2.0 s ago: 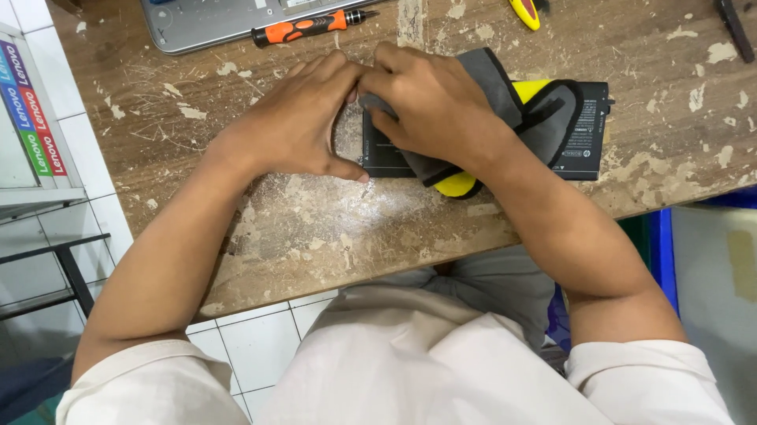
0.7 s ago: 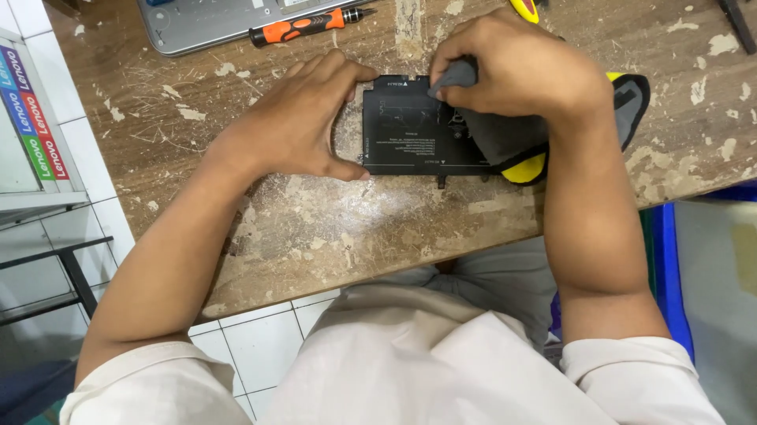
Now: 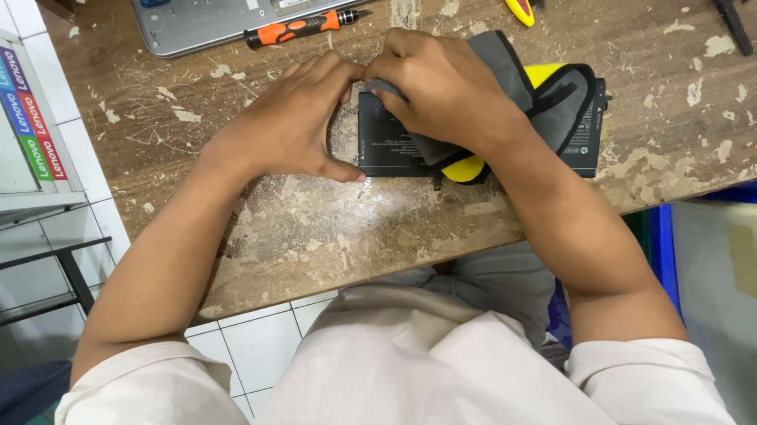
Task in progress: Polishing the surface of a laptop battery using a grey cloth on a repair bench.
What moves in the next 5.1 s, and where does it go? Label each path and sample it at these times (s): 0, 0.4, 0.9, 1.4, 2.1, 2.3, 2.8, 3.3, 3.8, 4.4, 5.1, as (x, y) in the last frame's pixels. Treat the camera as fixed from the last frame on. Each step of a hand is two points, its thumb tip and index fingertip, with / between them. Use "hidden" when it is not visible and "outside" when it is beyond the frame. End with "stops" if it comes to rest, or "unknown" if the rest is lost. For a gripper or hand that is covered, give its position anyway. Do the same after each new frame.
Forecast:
grey and yellow cloth: (517, 104) (494, 113) (497, 108) (529, 90) (498, 103) (512, 105) (509, 110) (513, 108) (520, 107) (564, 98) (525, 108)
black laptop battery: (479, 128) (481, 127) (479, 129) (471, 107) (476, 98) (477, 97) (488, 96) stops
left hand: (358, 188)/(361, 80) (359, 189)/(357, 88) (356, 186)/(363, 79) (360, 184)/(357, 56) (360, 175)/(362, 54) (360, 175)/(364, 53) (362, 166)/(368, 62) (359, 140)/(371, 65) (366, 137)/(367, 67) (368, 140)/(365, 69) (373, 145)/(365, 69)
right hand: (379, 90)/(375, 77) (365, 130)/(361, 122) (374, 119)/(370, 110) (391, 84)/(389, 70) (372, 139)/(365, 132) (395, 159)/(378, 159) (386, 169)/(376, 158) (388, 167)/(374, 158) (407, 164)/(390, 167) (439, 154)/(421, 164) (391, 110)/(379, 98)

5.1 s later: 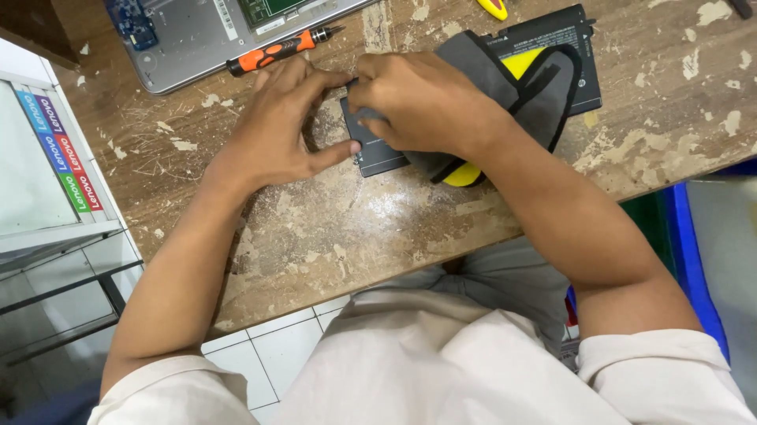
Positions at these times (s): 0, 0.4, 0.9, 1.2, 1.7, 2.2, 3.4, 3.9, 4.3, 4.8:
grey and yellow cloth: (506, 100) (509, 96) (522, 92) (537, 85) (541, 84) (526, 89) (541, 72) (551, 76) (529, 107) (531, 82)
black laptop battery: (471, 90) (470, 90) (456, 94) (423, 110) (421, 112) (426, 112) (423, 112) (424, 110) (435, 110) (421, 113)
left hand: (358, 153)/(344, 80) (381, 192)/(350, 64) (370, 188)/(351, 54) (344, 200)/(341, 56) (339, 198)/(349, 80) (339, 199)/(339, 60) (343, 198)/(357, 77) stops
right hand: (374, 117)/(361, 107) (373, 111)/(362, 85) (389, 91)/(383, 71) (397, 62)/(403, 48) (402, 56)/(405, 55) (383, 70)/(385, 61) (407, 56)/(410, 54) (418, 63)/(414, 55) (456, 45)/(453, 41) (395, 70)/(397, 65)

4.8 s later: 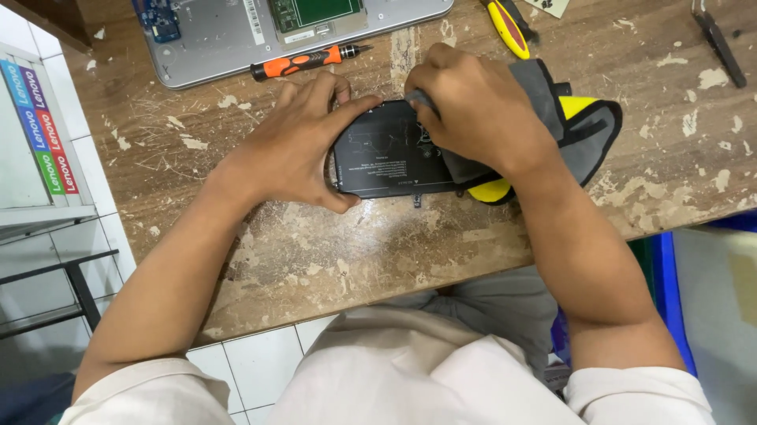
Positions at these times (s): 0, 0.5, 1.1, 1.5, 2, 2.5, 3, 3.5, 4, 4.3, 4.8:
grey and yellow cloth: (546, 125) (518, 130) (503, 134) (502, 136) (555, 122) (530, 121) (571, 120) (523, 129) (512, 136) (526, 129) (526, 130)
black laptop battery: (438, 142) (450, 142) (451, 142) (454, 140) (451, 140) (441, 137) (432, 135) (428, 134) (428, 135) stops
left hand: (351, 216)/(380, 99) (349, 218)/(372, 102) (352, 216)/(370, 88) (349, 219)/(372, 88) (348, 218)/(370, 91) (341, 216)/(359, 88) (331, 215)/(365, 98) stops
right hand: (417, 97)/(419, 92) (389, 152)/(375, 141) (370, 154)/(362, 143) (385, 202)/(371, 199) (436, 199)/(427, 197) (412, 173)/(404, 167) (454, 166)/(440, 164) (395, 126)/(391, 111) (387, 139)/(380, 122) (399, 97)/(406, 87) (396, 97)/(405, 86)

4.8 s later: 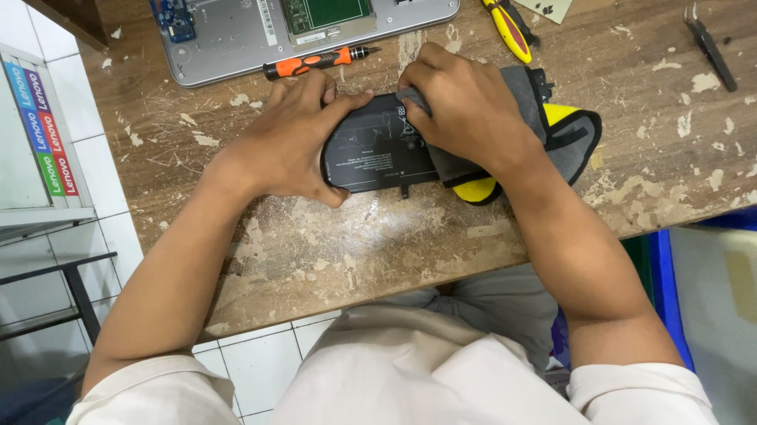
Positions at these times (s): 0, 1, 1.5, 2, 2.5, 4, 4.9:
grey and yellow cloth: (529, 130) (529, 131) (530, 132) (513, 136) (503, 138) (573, 124) (555, 124)
right hand: (404, 97)/(412, 87) (405, 99)/(415, 87) (406, 101)/(415, 87) (384, 138)/(385, 125) (377, 169)/(373, 158) (456, 153)/(441, 153) (442, 165)/(424, 166)

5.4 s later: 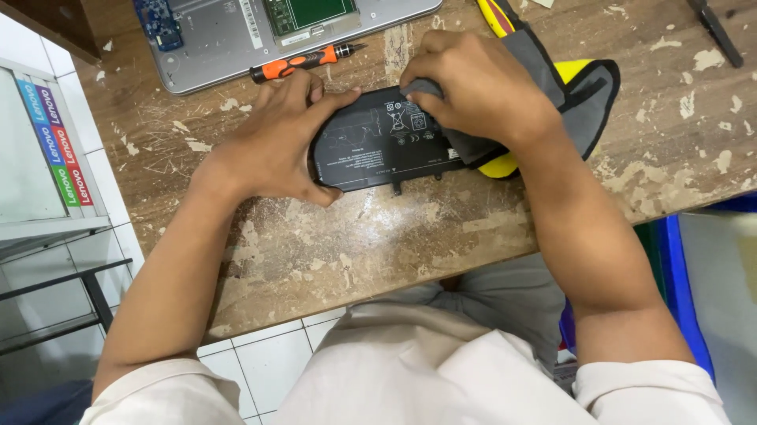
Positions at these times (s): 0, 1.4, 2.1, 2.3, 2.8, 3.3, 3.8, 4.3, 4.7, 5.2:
grey and yellow cloth: (550, 104) (542, 108) (549, 103) (562, 89) (562, 88) (571, 89) (561, 95) (557, 100) (567, 88) (559, 90)
left hand: (334, 209)/(356, 95) (397, 194)/(385, 87) (406, 199)/(388, 75) (421, 185)/(391, 88) (422, 149)/(391, 84) (419, 146)/(393, 84) (412, 126)/(389, 83) (405, 119)/(389, 82) stops
right hand: (414, 93)/(406, 80) (418, 107)/(412, 92) (433, 144)/(419, 131) (448, 120)/(436, 108) (445, 114)/(435, 107) (457, 96)/(450, 82) (444, 119)/(438, 109) (456, 168)/(445, 158) (474, 168)/(460, 163) (465, 175)/(447, 166)

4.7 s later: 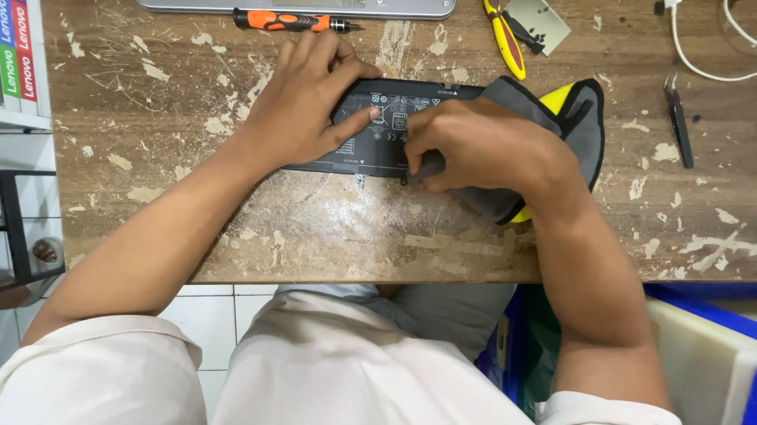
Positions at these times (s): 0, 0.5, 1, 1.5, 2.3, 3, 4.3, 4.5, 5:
grey and yellow cloth: (536, 136) (529, 135) (549, 135) (535, 130) (532, 131) (534, 132) (536, 148) (549, 154) (540, 146)
right hand: (432, 185)/(420, 175) (422, 188)/(408, 175) (443, 172)/(426, 166) (418, 99)/(421, 88) (420, 108)/(422, 92) (419, 109)/(422, 96) (470, 95)/(462, 88) (496, 99)/(491, 93) (471, 90)/(468, 86)

